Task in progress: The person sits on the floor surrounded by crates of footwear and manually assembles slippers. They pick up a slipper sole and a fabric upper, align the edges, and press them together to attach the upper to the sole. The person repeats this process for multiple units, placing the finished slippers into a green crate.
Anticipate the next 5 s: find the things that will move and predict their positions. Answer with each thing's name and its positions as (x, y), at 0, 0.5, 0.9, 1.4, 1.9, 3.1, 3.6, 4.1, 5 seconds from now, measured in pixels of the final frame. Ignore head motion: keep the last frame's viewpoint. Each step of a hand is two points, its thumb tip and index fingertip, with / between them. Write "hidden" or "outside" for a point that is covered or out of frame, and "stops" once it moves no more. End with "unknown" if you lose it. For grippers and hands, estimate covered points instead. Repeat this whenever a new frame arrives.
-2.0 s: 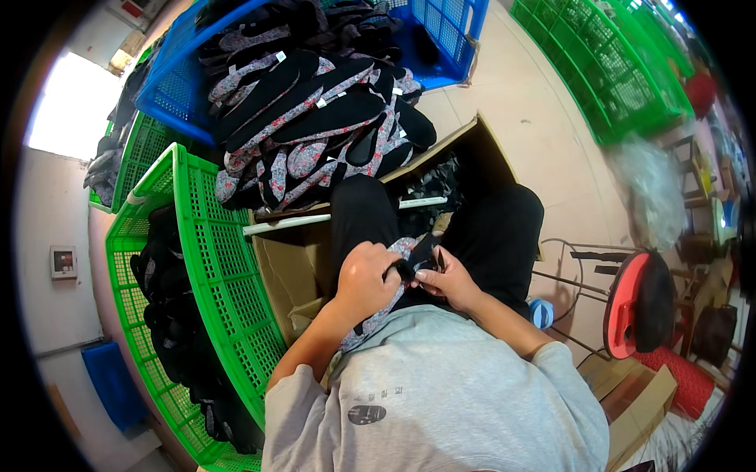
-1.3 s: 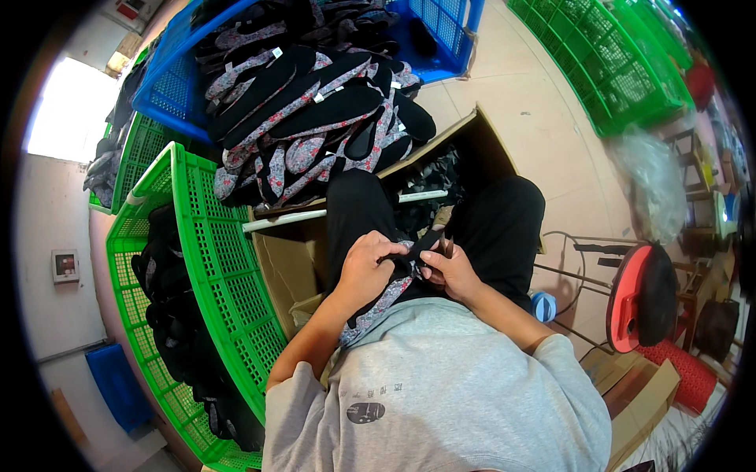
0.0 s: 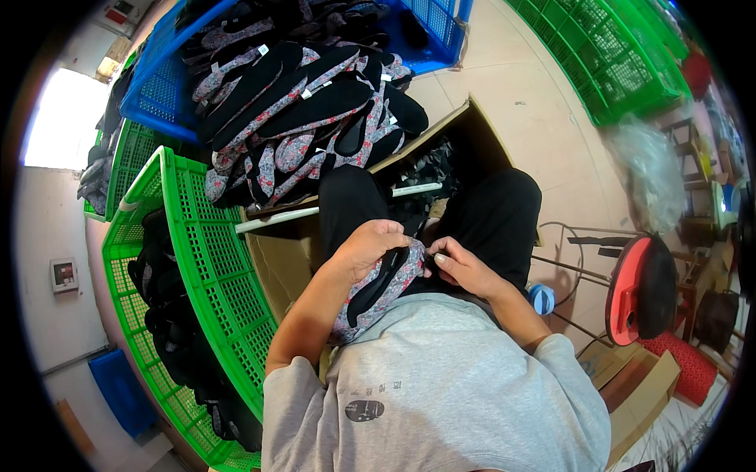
small dark thread snips: (439, 237) (433, 240) (429, 242) (424, 240) (423, 242) hidden hidden hidden hidden
left hand: (409, 240)/(407, 242) (406, 229)/(403, 232) (404, 227)/(401, 229) (405, 226)/(402, 228) (406, 226)/(401, 229) (411, 224)/(408, 228) stops
right hand: (437, 255)/(430, 257) (431, 250)/(429, 251) (432, 244)/(431, 244) (418, 251)/(426, 237) (414, 255)/(425, 237) (420, 245)/(424, 252) (416, 241)/(423, 249) (415, 239)/(421, 247) (410, 240)/(416, 244)

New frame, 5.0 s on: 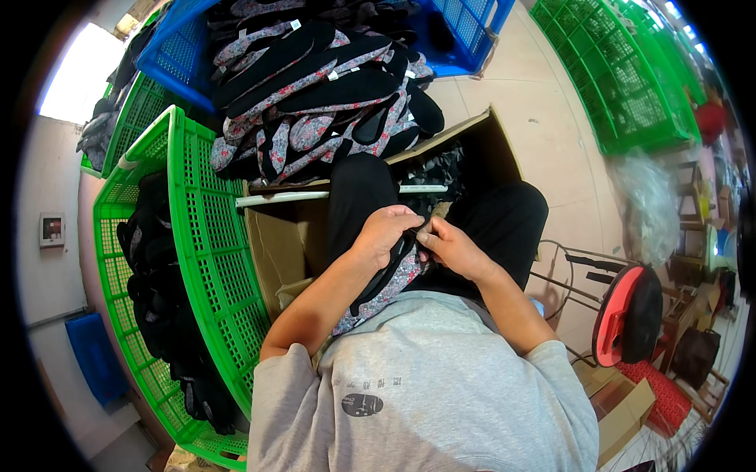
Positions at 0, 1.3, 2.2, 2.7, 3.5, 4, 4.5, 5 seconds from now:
black and floral fabric slipper: (384, 283) (382, 281) (380, 278) (382, 268) (407, 230) (398, 236) (394, 245) (383, 240)
small dark thread snips: hidden (422, 233) (441, 241) (437, 245) (443, 195) (431, 197) stops
left hand: (421, 217)/(418, 222) (422, 211)/(419, 216) (390, 219)/(393, 210) (401, 257)/(399, 253) (404, 234)/(403, 235) (389, 213)/(397, 175) (385, 214)/(397, 183) (373, 201)/(389, 170)
right hand: (419, 237)/(424, 242) (423, 234)/(426, 241) (446, 243)/(441, 239) (421, 258)/(429, 233) (418, 209)/(431, 174) (417, 212)/(419, 176) (416, 224)/(413, 182) (435, 210)/(421, 186)

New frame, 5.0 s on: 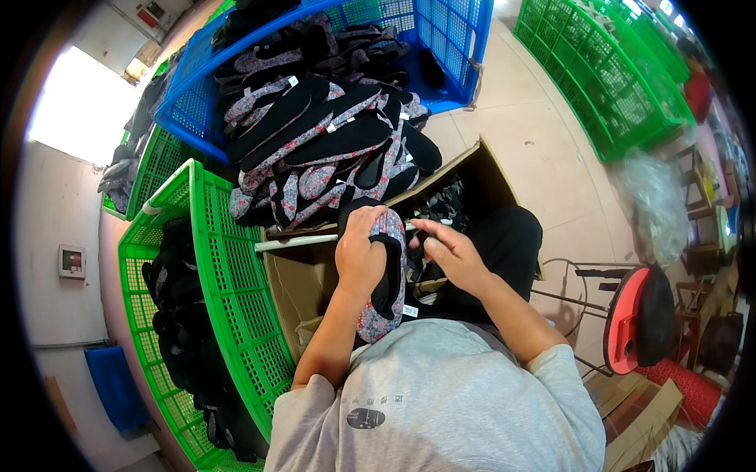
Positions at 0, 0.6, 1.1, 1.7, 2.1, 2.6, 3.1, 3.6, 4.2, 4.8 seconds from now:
small dark thread snips: (422, 237) hidden hidden hidden hidden hidden hidden hidden (434, 227) (441, 222)
left hand: (373, 240)/(383, 212) (379, 238)/(384, 213) (373, 241)/(380, 212) (376, 237)/(382, 213) (377, 238)/(382, 213) (377, 238)/(382, 214) (378, 238)/(382, 214) (380, 238)/(383, 214) stops
right hand: (425, 243)/(413, 223) (402, 254)/(405, 242) (395, 253)/(399, 242) (394, 252)/(397, 243) (395, 251)/(397, 244) (396, 251)/(398, 242) (396, 250)/(398, 242) (402, 244)/(406, 232) (415, 235)/(433, 197) (426, 232)/(440, 192)

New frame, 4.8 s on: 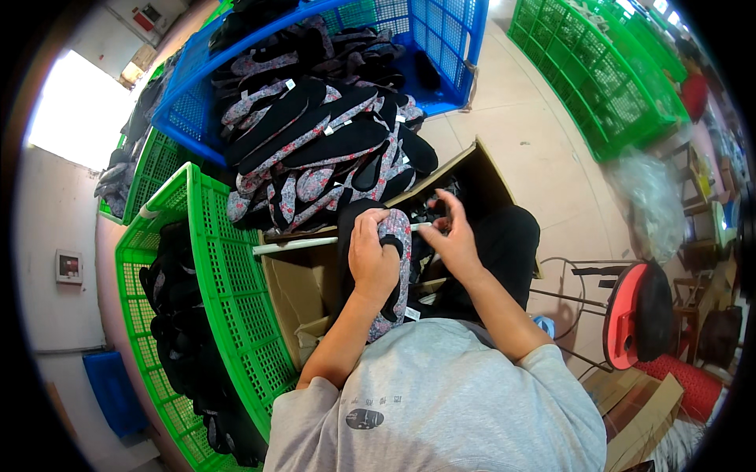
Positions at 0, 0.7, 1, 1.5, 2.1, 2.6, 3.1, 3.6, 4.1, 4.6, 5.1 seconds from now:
black and floral fabric slipper: (392, 274) (392, 275) (395, 275) (389, 284) (402, 311) (405, 289) (378, 289) stops
small dark thread snips: (439, 222) (426, 228) (421, 231) (418, 242) (419, 269) (423, 266) (427, 263) (424, 272) (422, 275) (417, 273) (417, 267)
left hand: (384, 240)/(387, 216) (396, 240)/(385, 214) (394, 242)/(387, 213) (380, 253)/(384, 239) (392, 293)/(404, 293) (408, 284)/(414, 262) (397, 249)/(384, 268) (400, 251)/(388, 258) (393, 255)/(380, 241) (377, 260)/(369, 251) (387, 261)/(382, 261)
right hand: (425, 232)/(439, 193) (399, 253)/(409, 208) (416, 244)/(411, 209) (418, 252)/(408, 237) (415, 288)/(409, 283) (397, 263)/(394, 258) (409, 270)/(409, 269) (403, 287)/(410, 276) (400, 292)/(408, 280) (396, 283)/(407, 274) (400, 272)/(406, 263)

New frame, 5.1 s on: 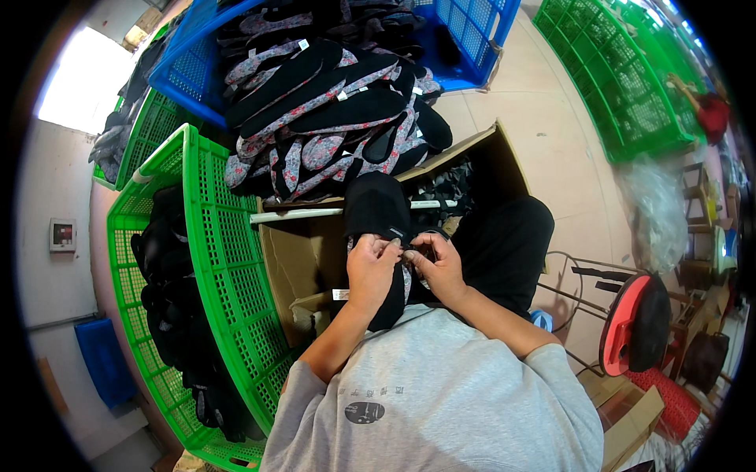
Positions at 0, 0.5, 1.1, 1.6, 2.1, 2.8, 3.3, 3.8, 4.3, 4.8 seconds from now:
black and floral fabric slipper: (383, 271) (383, 271) (383, 266) (381, 270) (384, 272) (350, 236) (362, 229) stops
small dark thread snips: (426, 251) (433, 243) (442, 241) (432, 248) (433, 258) (425, 256) (434, 249) (420, 244) (419, 254) (419, 253)
left hand: (396, 242)/(390, 241) (396, 240)/(390, 241) (369, 254)/(363, 237) (365, 252)/(359, 243) (349, 260)/(345, 256) (312, 241)/(305, 242) (337, 231)/(325, 223) (351, 238)/(332, 223) stops
right hand: (408, 255)/(415, 246) (415, 243)/(419, 241) (420, 249)/(422, 232) (408, 261)/(419, 251) (412, 263)/(425, 259) (415, 265)/(408, 245) (416, 256)/(413, 234) (413, 243)/(413, 246) (423, 255)/(415, 254) (416, 256)/(414, 254)

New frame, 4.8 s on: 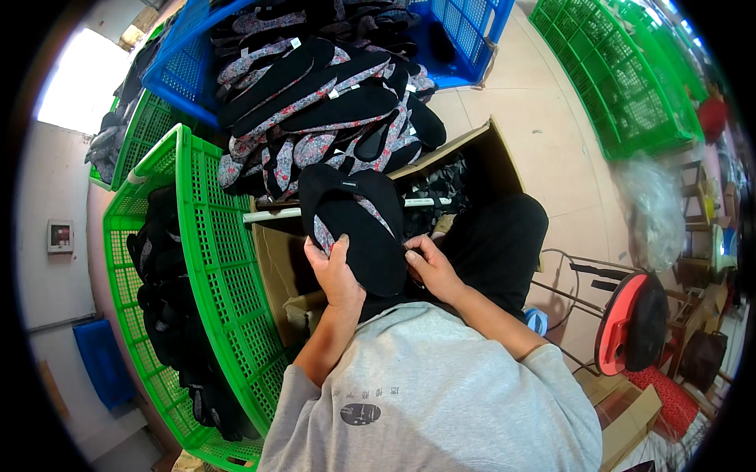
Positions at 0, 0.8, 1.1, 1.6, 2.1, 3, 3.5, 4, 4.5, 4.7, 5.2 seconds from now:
black and floral fabric slipper: (354, 230) (372, 215) (382, 208) (467, 205) (412, 270) (391, 255) (390, 261) (381, 266) (374, 269) (378, 267) (371, 263)
small dark thread snips: (411, 251) (445, 254) (448, 256) (446, 265) (444, 274) (409, 215) (410, 213) (402, 232) (405, 235) (429, 220) (404, 248)
left hand: (343, 237)/(322, 222) (349, 217)/(331, 202) (368, 214)/(345, 188) (464, 201)/(459, 194) (408, 251)/(398, 255) (378, 256)/(367, 248) (389, 267)/(372, 257) (354, 269)/(350, 269) (366, 269)/(359, 247) (364, 269)/(357, 247) (361, 257)/(356, 240)
right hand: (407, 254)/(405, 252) (419, 268)/(423, 235) (426, 261)/(430, 228) (498, 223)/(502, 208) (421, 283)/(424, 268) (386, 225)/(392, 226) (386, 219)/(393, 223) (382, 234)/(384, 237) (382, 246)/(382, 237) (415, 228)/(412, 215) (405, 259)/(400, 242)

